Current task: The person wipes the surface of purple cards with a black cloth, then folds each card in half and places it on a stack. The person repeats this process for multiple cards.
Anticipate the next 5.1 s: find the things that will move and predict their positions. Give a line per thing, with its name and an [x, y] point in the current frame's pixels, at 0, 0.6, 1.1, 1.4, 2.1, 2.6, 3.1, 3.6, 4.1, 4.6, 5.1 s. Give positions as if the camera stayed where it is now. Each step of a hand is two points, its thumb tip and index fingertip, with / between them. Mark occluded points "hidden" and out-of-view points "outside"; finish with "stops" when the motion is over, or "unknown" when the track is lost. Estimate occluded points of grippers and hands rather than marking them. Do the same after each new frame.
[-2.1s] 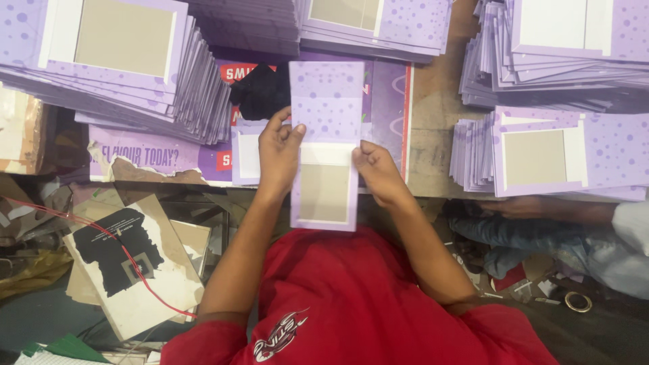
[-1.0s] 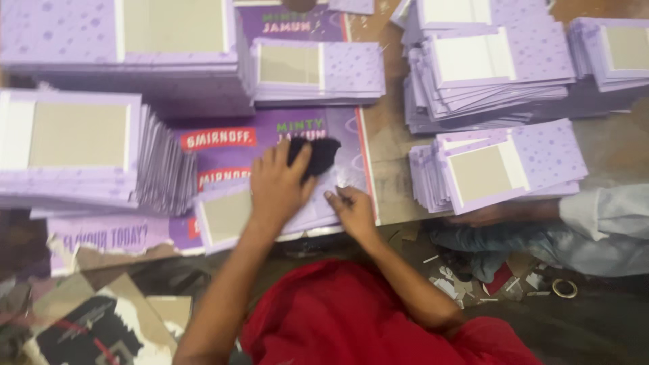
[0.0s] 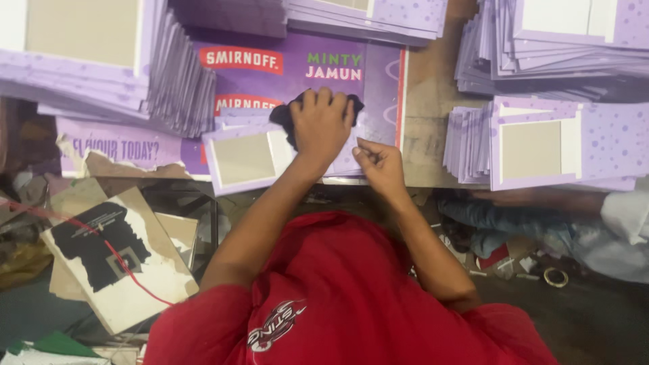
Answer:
black cloth: [315, 116] [322, 181] [282, 159] [222, 169] [281, 139] [299, 157] [296, 161] [352, 96] [416, 132] [419, 134] [424, 131]
purple dotted card: [284, 154] [293, 186] [312, 175] [306, 180] [283, 155] [280, 152] [278, 171] [295, 152] [339, 87] [379, 3] [374, 12]
left hand: [352, 110]/[341, 109] [316, 203]/[309, 196] [275, 142]/[279, 148] [201, 165]/[221, 153] [318, 144]/[311, 135] [337, 148]/[325, 140] [283, 199]/[244, 154] [276, 203]/[263, 153] [282, 124]/[300, 95] outside [385, 68]/outside
right hand: [356, 155]/[357, 144] [356, 151]/[356, 146] [362, 153]/[358, 149] [407, 174]/[401, 163] [346, 137]/[350, 112] [348, 130]/[352, 122] [286, 176]/[299, 143] [351, 101]/[361, 86] [408, 142]/[422, 126] [407, 143]/[424, 128] [410, 143]/[429, 128]

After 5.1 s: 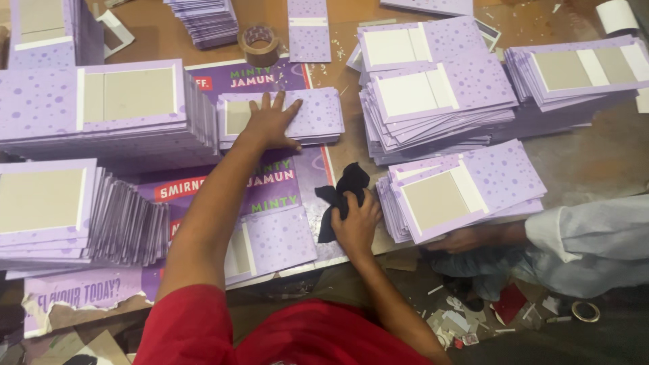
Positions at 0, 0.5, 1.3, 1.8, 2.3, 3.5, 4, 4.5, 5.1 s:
black cloth: [342, 198] [336, 198] [329, 200] [326, 201] [241, 235] [301, 203] [325, 211] [326, 225] [339, 226]
left hand: [297, 154]/[301, 99] [311, 188]/[309, 158] [266, 274]/[255, 223] [261, 263]/[248, 222] [219, 229]/[214, 220] [253, 271]/[233, 220] [251, 272]/[237, 220] [254, 271]/[244, 222] [254, 266]/[257, 226]
right hand: [336, 210]/[348, 193] [330, 209]/[341, 191] [325, 220]/[337, 192] [328, 219]/[335, 195] [239, 257]/[240, 232] [302, 211]/[309, 200] [331, 205]/[328, 198] [329, 222]/[329, 216] [339, 234]/[339, 224]

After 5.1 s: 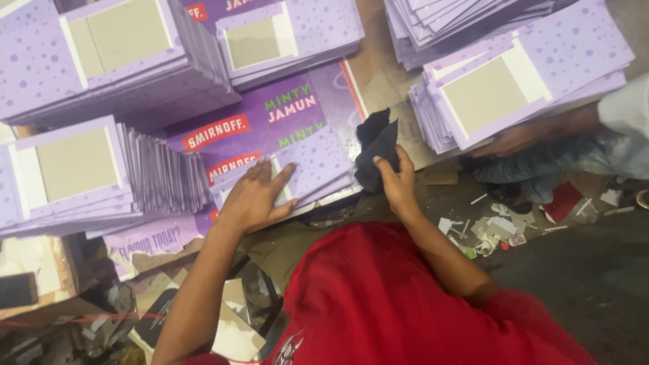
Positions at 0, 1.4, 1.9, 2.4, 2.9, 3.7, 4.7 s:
black cloth: [376, 150] [361, 162] stops
left hand: [295, 200]/[291, 160] [296, 207]/[276, 174] [295, 207]/[277, 181] [301, 208]/[284, 178] [302, 206]/[287, 179] [309, 203]/[291, 180] [305, 202]/[293, 175]
right hand: [377, 158]/[377, 148] [349, 186]/[362, 174] [341, 192]/[361, 173] [335, 194]/[358, 172] [329, 200]/[359, 172] [331, 194]/[364, 171] [341, 178]/[360, 171]

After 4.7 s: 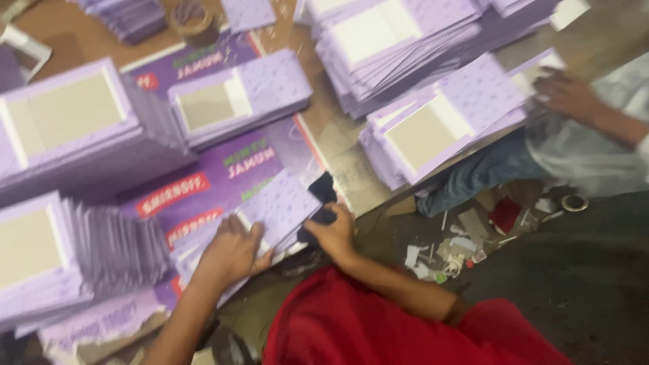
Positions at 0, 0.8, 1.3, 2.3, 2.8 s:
black cloth: [319, 204] [325, 211] [254, 234] [263, 251] [244, 227]
purple dotted card: [253, 226] [231, 212] [247, 238] [219, 256] [242, 242]
left hand: [271, 250]/[256, 224] [199, 199]/[203, 183] [211, 229]/[202, 209] [283, 271]/[234, 239] [265, 227]/[247, 216]
right hand: [304, 220]/[323, 211] [322, 224]/[333, 215] [245, 267]/[239, 240] [298, 225]/[278, 213] [285, 195]/[291, 180]

